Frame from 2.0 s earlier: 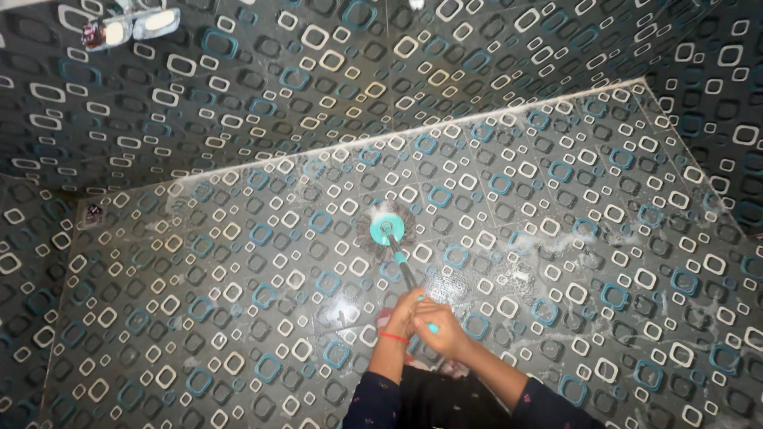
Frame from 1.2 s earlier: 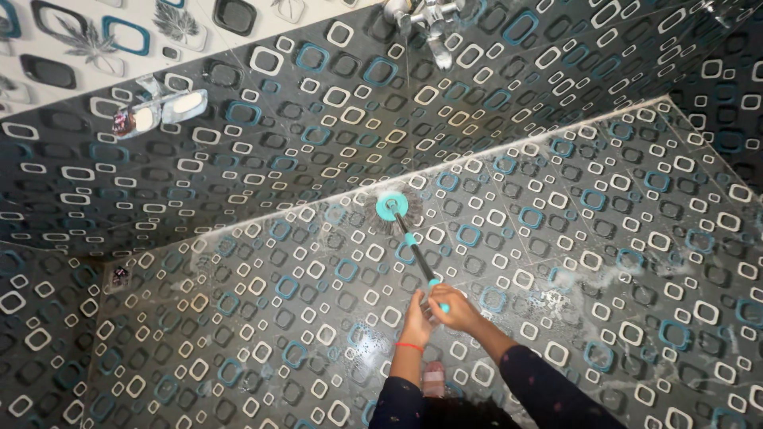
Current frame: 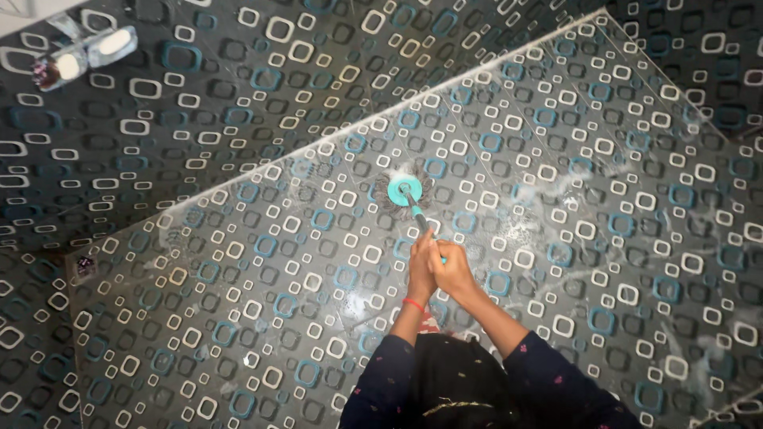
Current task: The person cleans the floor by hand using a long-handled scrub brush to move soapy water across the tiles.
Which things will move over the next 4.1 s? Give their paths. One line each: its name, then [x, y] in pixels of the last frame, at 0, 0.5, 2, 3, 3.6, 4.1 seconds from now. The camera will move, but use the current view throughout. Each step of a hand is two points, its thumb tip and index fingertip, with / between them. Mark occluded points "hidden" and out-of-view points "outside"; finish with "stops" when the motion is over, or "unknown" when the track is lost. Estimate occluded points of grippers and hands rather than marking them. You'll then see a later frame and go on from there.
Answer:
long-handled scrub mop with round turquoise head: [416, 211] [422, 212] [431, 143] [462, 151] [483, 47] [491, 42]
left hand: [437, 253]/[432, 236] [431, 257]/[436, 245] [433, 221]/[423, 191] [459, 216]/[459, 193] [431, 146]/[431, 129] [432, 141]/[434, 127]
right hand: [431, 243]/[434, 264] [425, 262]/[423, 271] [443, 172]/[439, 195] [453, 193]/[453, 205] [468, 87]/[468, 97] [491, 75]/[484, 94]

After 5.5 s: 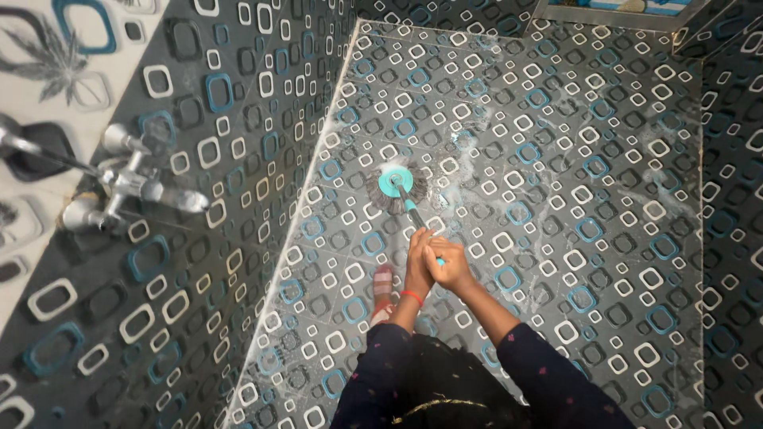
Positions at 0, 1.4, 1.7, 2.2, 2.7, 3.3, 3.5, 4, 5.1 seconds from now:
long-handled scrub mop with round turquoise head: [409, 205] [390, 134] [392, 178] [377, 204] [398, 139] [402, 47] [411, 60] [437, 110] [478, 164]
left hand: [435, 250]/[432, 232] [377, 214]/[373, 201] [392, 250]/[388, 225] [382, 268]/[388, 251] [408, 198]/[408, 178] [375, 157]/[370, 141] [376, 162]/[371, 146] [409, 193]/[407, 176] [479, 218]/[482, 205]
right hand: [425, 248]/[431, 260] [411, 185]/[412, 180] [403, 238]/[410, 226] [353, 265]/[359, 262] [387, 192]/[395, 200] [400, 92]/[402, 91] [425, 110]/[424, 105] [455, 164]/[452, 155] [466, 211]/[470, 222]

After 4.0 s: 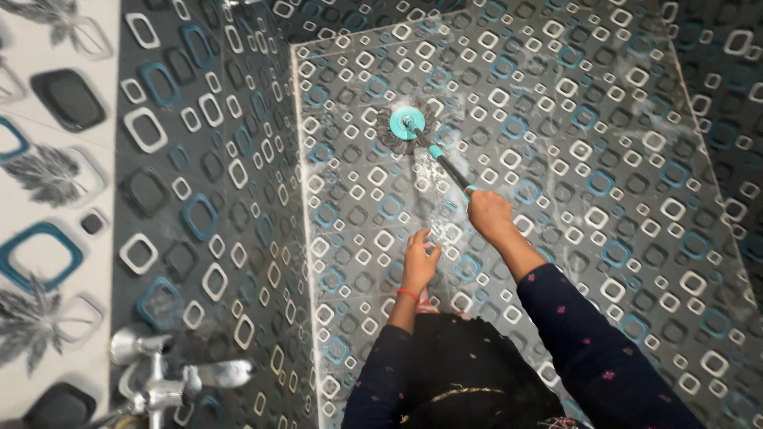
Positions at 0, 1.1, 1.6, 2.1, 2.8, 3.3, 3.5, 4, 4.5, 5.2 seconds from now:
long-handled scrub mop with round turquoise head: [435, 151] [507, 204] [486, 114] [467, 42] [493, 107] [539, 187] [550, 183] [505, 119] [416, 60] [405, 44]
left hand: [438, 247]/[429, 229] [523, 253]/[519, 237] [497, 189]/[487, 166] [474, 152]/[460, 135] [517, 187]/[504, 163] [585, 236]/[585, 217] [580, 223]/[576, 213] [546, 148]/[541, 145] [453, 128]/[439, 112] [449, 151]/[428, 141]
right hand: [476, 203]/[467, 191] [521, 269]/[527, 278] [495, 179]/[503, 184] [482, 97]/[486, 87] [533, 170]/[534, 156] [605, 247]/[600, 220] [607, 233]/[611, 236] [554, 145]/[558, 151] [446, 106]/[451, 104] [452, 87]/[444, 82]

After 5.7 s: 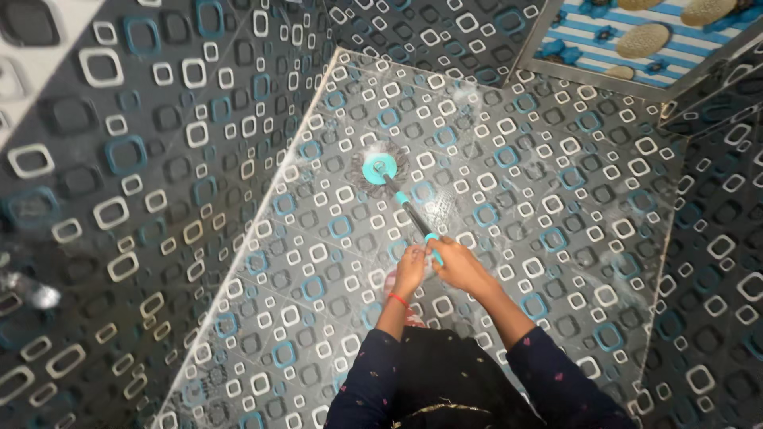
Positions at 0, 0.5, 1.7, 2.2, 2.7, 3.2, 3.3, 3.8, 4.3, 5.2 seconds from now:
long-handled scrub mop with round turquoise head: [401, 198] [408, 240] [346, 106] [357, 154] [395, 246] [377, 240] [366, 231] [317, 185] [324, 207] [422, 308]
left hand: [423, 249]/[422, 246] [435, 270]/[449, 276] [327, 220]/[337, 218] [367, 234]/[376, 231] [434, 262]/[446, 263] [413, 251]/[417, 254] [400, 249]/[405, 248] [357, 275]/[361, 270] [361, 290]/[367, 283] [457, 301]/[468, 305]
right hand: [435, 263]/[430, 249] [441, 308]/[442, 306] [373, 150]/[381, 147] [407, 202]/[407, 189] [463, 292]/[463, 276] [431, 279]/[426, 267] [417, 268]/[413, 256] [374, 214]/[363, 198] [382, 235]/[375, 224] [502, 335]/[488, 319]

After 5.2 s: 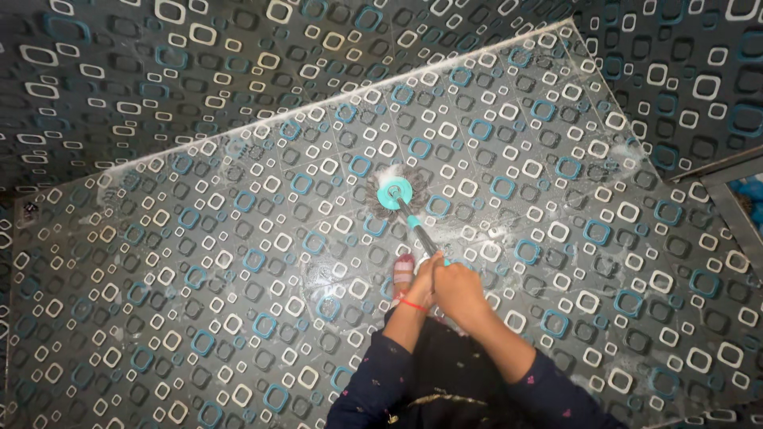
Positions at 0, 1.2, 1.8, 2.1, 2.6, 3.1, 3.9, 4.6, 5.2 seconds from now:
long-handled scrub mop with round turquoise head: [412, 222] [352, 111] [354, 181] [357, 229] [346, 220] [306, 155] [277, 143] [253, 249] [225, 240]
left hand: [438, 251]/[442, 261] [347, 190]/[356, 190] [371, 227]/[384, 230] [391, 264]/[395, 273] [381, 240]/[386, 250] [321, 205]/[333, 205] [288, 207]/[301, 207] [289, 288]/[290, 277] [270, 273]/[267, 269]
right hand: [442, 285]/[445, 268] [380, 159]/[382, 154] [381, 237]/[386, 225] [385, 296]/[389, 279] [375, 270]/[378, 267] [336, 195]/[338, 186] [301, 192]/[302, 186] [277, 306]/[282, 298] [236, 286]/[247, 292]

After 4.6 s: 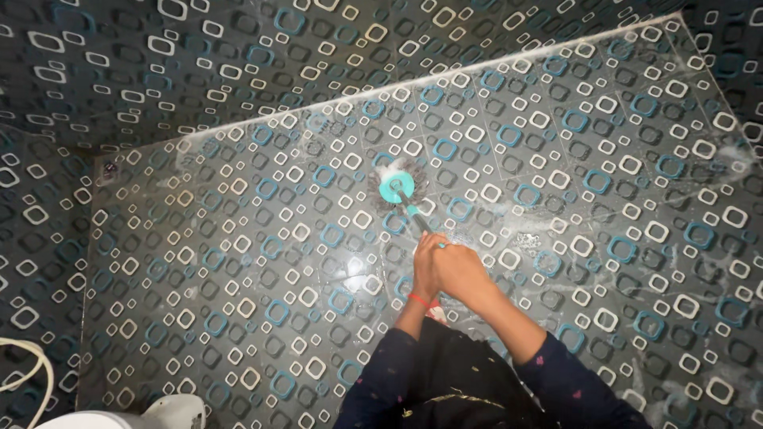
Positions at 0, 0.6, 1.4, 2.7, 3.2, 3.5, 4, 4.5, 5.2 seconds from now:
long-handled scrub mop with round turquoise head: [411, 211] [394, 198] [345, 116] [297, 250] [305, 205] [292, 162] [287, 131] [283, 171] [237, 249]
left hand: [447, 253]/[447, 242] [433, 235]/[428, 232] [354, 201]/[345, 184] [333, 289]/[335, 282] [339, 258]/[337, 239] [318, 233]/[306, 210] [278, 209]/[270, 190] [297, 239]/[290, 211] [264, 289]/[263, 285]
right hand: [439, 270]/[442, 262] [411, 243]/[422, 250] [358, 170]/[359, 162] [312, 302]/[312, 288] [323, 265]/[322, 268] [311, 217]/[309, 215] [310, 185]/[308, 170] [310, 234]/[307, 213] [244, 299]/[253, 292]

